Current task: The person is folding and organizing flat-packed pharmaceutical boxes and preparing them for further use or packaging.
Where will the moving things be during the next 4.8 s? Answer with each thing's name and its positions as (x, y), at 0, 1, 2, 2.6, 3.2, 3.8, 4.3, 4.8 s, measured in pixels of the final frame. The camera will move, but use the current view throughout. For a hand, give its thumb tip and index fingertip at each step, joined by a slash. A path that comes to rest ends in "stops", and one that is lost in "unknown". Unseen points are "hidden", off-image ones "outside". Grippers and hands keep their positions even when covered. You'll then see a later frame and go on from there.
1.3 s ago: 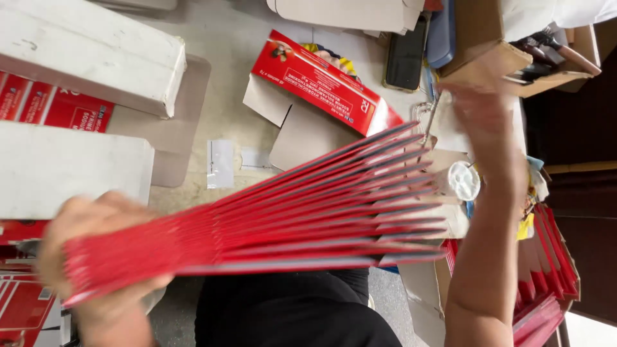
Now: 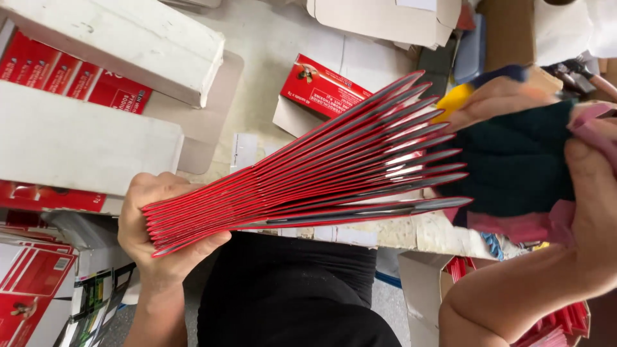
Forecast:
stack of flat red cartons: (284, 188) (296, 193) (296, 188) (325, 184) (386, 181) (383, 182) (384, 170) (383, 167)
multicolored cloth pad: (511, 159) (506, 167) (504, 170) (433, 27) (344, 101) (350, 102) (324, 93) (252, 99)
left hand: (229, 231)/(187, 193) (246, 233)/(206, 196) (242, 223)/(199, 186) (265, 217)/(231, 179) (234, 185)/(279, 82) (350, 91)/(351, 90) (314, 78)/(316, 72) (275, 85)/(274, 83)
right hand: (573, 149)/(574, 136) (540, 146)/(588, 110) (468, 171)/(492, 127) (472, 56)/outside (396, 205)/(425, 116) (399, 204)/(420, 114) (392, 194)/(436, 94) (390, 196)/(434, 99)

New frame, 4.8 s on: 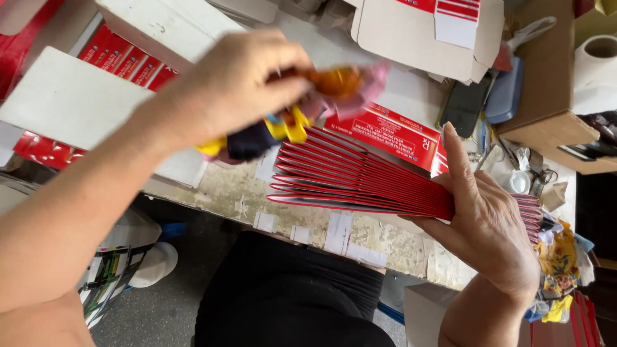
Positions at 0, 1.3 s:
multicolored cloth pad: (289, 111) (302, 156)
left hand: (311, 101)/(311, 100) (314, 154)/(321, 134)

